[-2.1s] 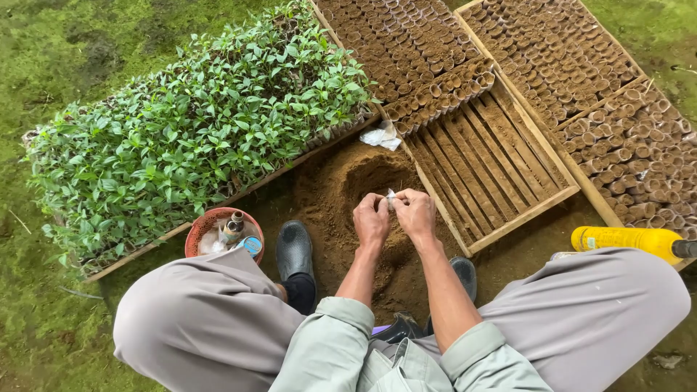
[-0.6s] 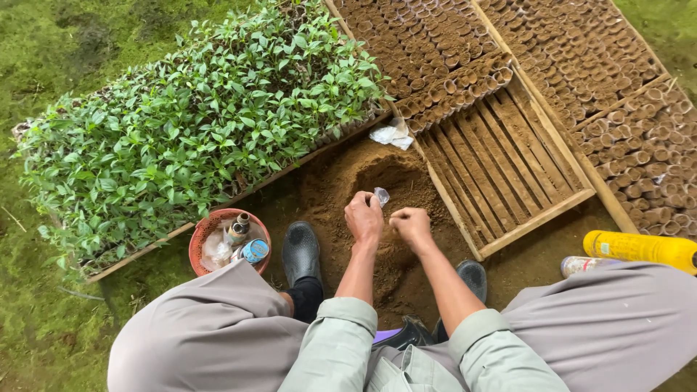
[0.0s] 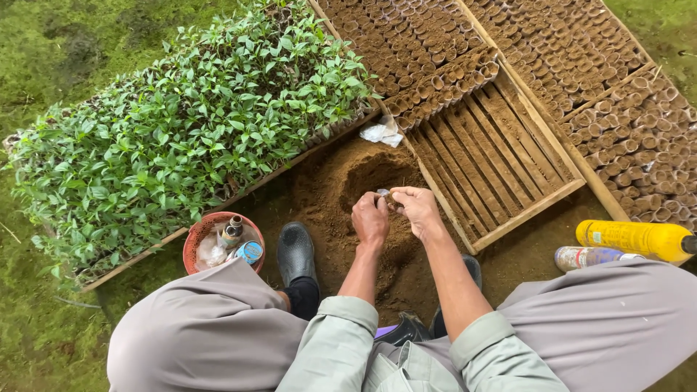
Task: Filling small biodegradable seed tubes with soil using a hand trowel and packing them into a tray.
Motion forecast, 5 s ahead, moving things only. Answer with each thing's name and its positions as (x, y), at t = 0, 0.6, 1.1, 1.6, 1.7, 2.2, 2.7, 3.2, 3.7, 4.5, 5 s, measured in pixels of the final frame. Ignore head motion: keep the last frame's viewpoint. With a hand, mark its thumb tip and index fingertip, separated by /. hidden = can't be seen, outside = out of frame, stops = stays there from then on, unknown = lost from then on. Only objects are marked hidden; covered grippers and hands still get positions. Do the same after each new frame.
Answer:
small clear plastic seed tube: (383, 195) (387, 196) (388, 197) (387, 204) (386, 207) (384, 203) (381, 201) (368, 202) (367, 199) (372, 199) (374, 199)
left hand: (382, 201)/(383, 201) (390, 201)/(392, 201) (392, 202)/(393, 200) (375, 203)/(384, 210) (377, 199)/(386, 204) (376, 194)/(382, 193) (372, 192)/(380, 191) (358, 195)/(369, 194) (355, 191)/(368, 188) stops
right hand: (394, 194)/(391, 189) (397, 193)/(394, 192) (400, 210)/(394, 201) (395, 204)/(393, 201) (392, 206)/(390, 203) (389, 211)/(385, 195) (387, 206)/(386, 202) (382, 225)/(388, 218) (388, 225)/(387, 221) (382, 188)/(380, 182) (383, 189)/(378, 181)

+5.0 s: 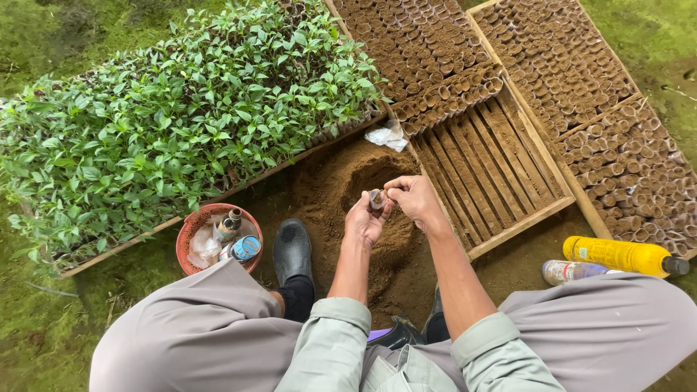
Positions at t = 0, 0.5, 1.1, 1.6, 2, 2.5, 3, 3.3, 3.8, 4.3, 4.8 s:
right hand: (391, 191)/(386, 183) (392, 193)/(385, 185) (392, 194)/(383, 187) (382, 207)/(376, 198) (384, 204)/(379, 203) (383, 205)/(377, 191) (383, 208)/(384, 198) (374, 240)/(380, 228) (393, 203)/(395, 205) (381, 198)/(387, 207) (397, 188)/(394, 184)

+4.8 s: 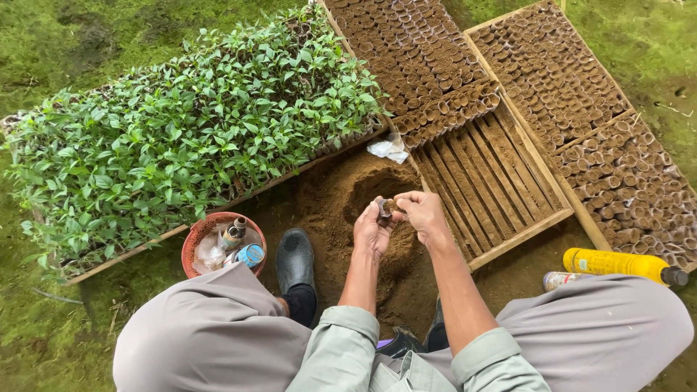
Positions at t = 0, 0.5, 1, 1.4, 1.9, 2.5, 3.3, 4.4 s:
small clear plastic seed tube: (386, 209) (387, 208) (385, 206) (385, 208) (375, 207) (381, 202) (388, 204) (399, 203)
left hand: (372, 203)/(377, 198) (374, 203)/(379, 199) (373, 204)/(381, 200) (374, 203)/(384, 200) (362, 203)/(376, 199) (369, 198)/(381, 193) (374, 196)/(383, 192) (385, 194)/(396, 191)
right hand: (400, 201)/(397, 197) (395, 200)/(392, 195) (400, 212)/(389, 200) (390, 215)/(384, 209) (398, 227)/(402, 215) (384, 246)/(388, 231) (405, 196)/(404, 189) (397, 197)/(400, 196)

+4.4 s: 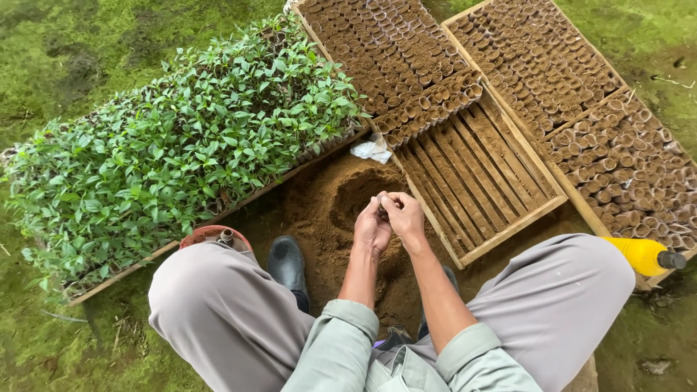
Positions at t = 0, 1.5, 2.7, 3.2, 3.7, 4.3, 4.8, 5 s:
small clear plastic seed tube: (383, 205) (363, 213) (372, 210) (368, 209) (366, 210) (363, 209) (369, 206) (374, 205)
left hand: (369, 197)/(380, 193) (348, 207)/(356, 202) (361, 204)/(368, 197) (351, 202)/(364, 199) (351, 207)/(364, 204) (349, 204)/(358, 200) (354, 202)/(362, 197) (359, 200)/(366, 196)
right hand: (379, 199)/(383, 198) (387, 222)/(388, 216) (373, 204)/(382, 200) (385, 208)/(392, 206) (377, 241)/(382, 231) (373, 251)/(375, 255) (389, 204)/(388, 197) (381, 203)/(379, 195)

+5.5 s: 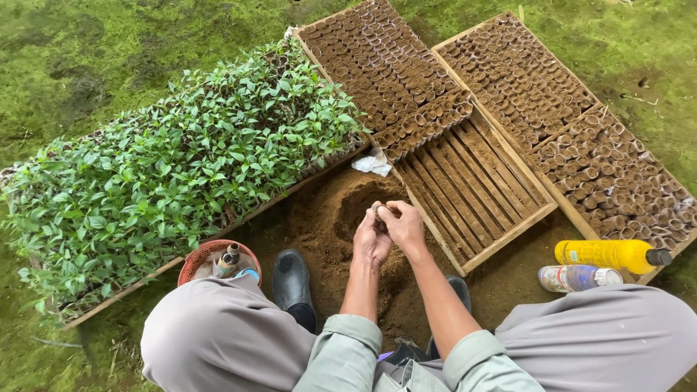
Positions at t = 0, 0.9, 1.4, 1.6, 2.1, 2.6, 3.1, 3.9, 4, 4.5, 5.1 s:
small clear plastic seed tube: (380, 215) (403, 213) (452, 159) (479, 125) (471, 107) (468, 105) (465, 111) (476, 96) stops
left hand: (368, 207)/(376, 202) (406, 203)/(406, 198) (446, 168)/(438, 163) (458, 158)/(450, 150) (465, 136)/(457, 126) (456, 130)/(456, 123) (455, 120)/(457, 123) (439, 172)/(437, 173) (436, 182)/(430, 183) (379, 207)/(378, 214) (372, 207)/(375, 208)
right hand: (378, 211)/(387, 205) (400, 214)/(402, 208) (457, 161)/(458, 159) (480, 129)/(481, 125) (468, 113)/(468, 109) (465, 110)/(465, 107) (462, 117)/(461, 112) (473, 123)/(473, 124) (462, 134)/(460, 134) (402, 177)/(403, 179) (391, 175)/(391, 176)

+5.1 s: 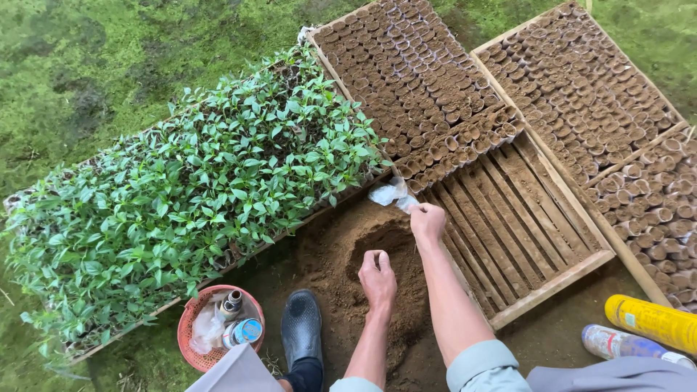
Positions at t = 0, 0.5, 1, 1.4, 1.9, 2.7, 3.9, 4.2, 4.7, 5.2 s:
small clear plastic seed tube: (407, 204) (412, 238) (402, 268) (397, 280) (398, 282) (394, 277) (374, 277) (375, 276) (381, 276) (385, 279)
left hand: (384, 255)/(388, 255) (408, 250)/(401, 247) (400, 262)/(399, 264) (403, 280)/(399, 284) (403, 282)/(399, 287) (392, 277)/(392, 277) (371, 276)/(371, 275) (373, 275)/(372, 275) (382, 276)/(382, 276) (386, 276)/(385, 275)
right hand: (410, 209)/(410, 208) (420, 236)/(417, 244) (417, 254)/(415, 261) (399, 270)/(403, 268) (401, 277)/(400, 274) (399, 273)/(398, 270) (389, 289)/(386, 283) (392, 276)/(390, 268) stops

